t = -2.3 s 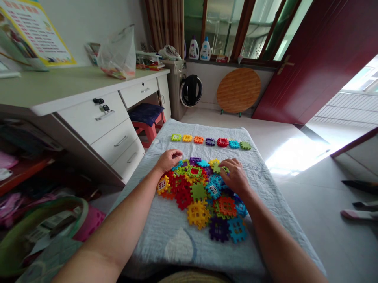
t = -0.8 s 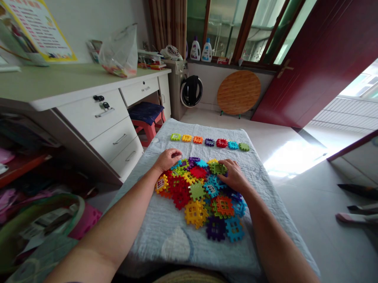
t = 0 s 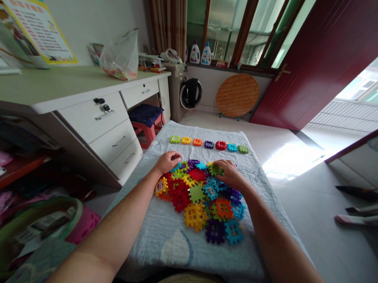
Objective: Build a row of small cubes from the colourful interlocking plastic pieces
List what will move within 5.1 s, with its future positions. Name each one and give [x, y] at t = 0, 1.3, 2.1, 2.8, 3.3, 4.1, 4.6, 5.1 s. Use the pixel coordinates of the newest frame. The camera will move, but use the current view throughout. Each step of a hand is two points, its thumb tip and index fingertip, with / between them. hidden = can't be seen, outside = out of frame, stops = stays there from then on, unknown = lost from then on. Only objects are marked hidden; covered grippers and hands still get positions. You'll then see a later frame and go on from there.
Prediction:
green interlocking square pieces: [217, 169] [245, 147] [243, 148] stops
right hand: [218, 176]/[212, 165] [247, 153]/[245, 145] [244, 154]/[240, 145] [245, 155]/[240, 147] [244, 154]/[239, 146] [211, 170]/[209, 159] [213, 172]/[209, 162] [217, 165]/[215, 161]

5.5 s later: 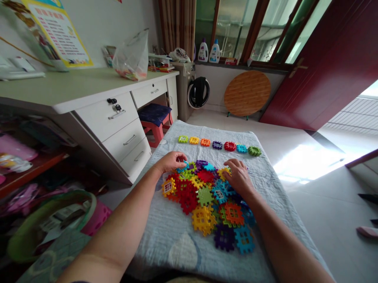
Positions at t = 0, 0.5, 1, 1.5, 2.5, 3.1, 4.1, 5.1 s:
solid red square piece: [205, 176] [207, 173] [227, 164] [226, 164] [221, 166] stops
yellow interlocking square pieces: hidden [200, 180] [198, 178] [199, 178] [199, 176] [199, 170] [202, 172] [202, 175]
left hand: [187, 165]/[187, 162] [199, 170]/[196, 168] [202, 186]/[205, 175] [199, 186]/[206, 176] [200, 185]/[204, 174] [202, 180]/[207, 163] [206, 180]/[208, 163] [205, 183]/[210, 168]
right hand: [224, 171]/[221, 166] [216, 175]/[212, 175] [232, 164]/[231, 160] [228, 180]/[219, 168] [224, 167]/[220, 168] [216, 174]/[211, 171] [220, 175]/[212, 172] [219, 180]/[209, 172]

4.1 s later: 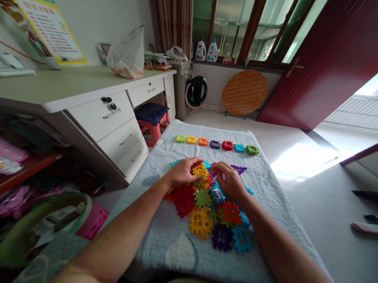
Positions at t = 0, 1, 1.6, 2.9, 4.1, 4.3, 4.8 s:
yellow interlocking square pieces: [200, 171] [199, 174] [201, 170] [196, 160] [194, 139] stops
left hand: [203, 179]/[205, 162] [202, 183]/[208, 167] [203, 179]/[209, 162] [200, 168]/[201, 152] [190, 144]/[195, 139] [190, 144]/[195, 134] [189, 159]/[194, 155]
right hand: [217, 174]/[210, 172] [217, 180]/[206, 171] [210, 178]/[208, 169] [218, 170]/[217, 162] [219, 174]/[214, 168] stops

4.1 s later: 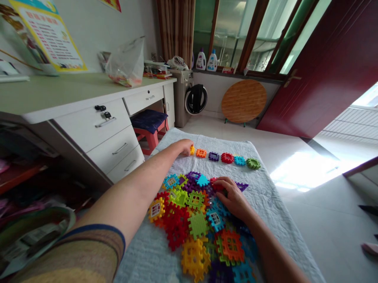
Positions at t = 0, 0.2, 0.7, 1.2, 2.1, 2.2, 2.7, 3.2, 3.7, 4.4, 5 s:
left hand: [187, 156]/[192, 150] [187, 156]/[193, 144] [184, 175]/[191, 170] [195, 188]/[197, 182] [186, 180]/[191, 172] [185, 178]/[190, 171] [196, 194]/[200, 175] [198, 195]/[206, 181] [197, 188]/[202, 181] [187, 184]/[194, 178] [188, 187]/[186, 179]

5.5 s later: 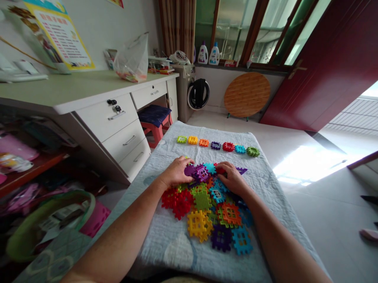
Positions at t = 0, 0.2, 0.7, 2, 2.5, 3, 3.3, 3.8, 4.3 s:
purple interlocking square pieces: [191, 171] [195, 165] [204, 172] [199, 174] [198, 172] [204, 174] [204, 177] [204, 175] [205, 170]
left hand: [192, 179]/[195, 165] [201, 175]/[200, 158] [207, 180]/[209, 165] [201, 170]/[204, 159] [199, 166]/[200, 157] [205, 181]/[210, 167] [208, 185]/[210, 169] [208, 186]/[210, 169] [207, 180]/[211, 162]
right hand: [220, 175]/[214, 169] [219, 175]/[214, 169] [219, 175]/[214, 169] [212, 180]/[208, 178] [210, 177]/[207, 170] [219, 172]/[215, 164] [219, 175]/[211, 167] [218, 174]/[214, 166] [210, 182]/[207, 165]

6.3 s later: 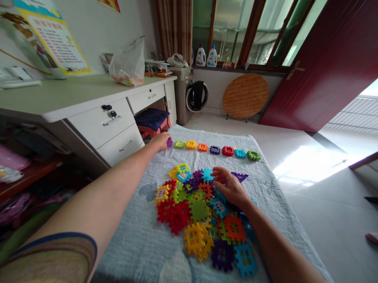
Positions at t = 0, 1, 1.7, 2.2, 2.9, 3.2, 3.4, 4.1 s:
red interlocking square piece: [170, 186] [170, 186] [170, 186] [170, 189] [170, 192] [170, 188] [171, 188] [173, 173]
left hand: [166, 148]/[171, 141] [166, 147]/[173, 143] [181, 167]/[186, 159] [186, 176]/[188, 165] [172, 202]/[180, 178] [174, 201]/[181, 178] [176, 200]/[184, 176] [176, 172]/[180, 166]
right hand: [215, 183]/[213, 171] [216, 183]/[213, 171] [215, 184]/[211, 173] [215, 185]/[210, 175] [214, 186]/[209, 177] stops

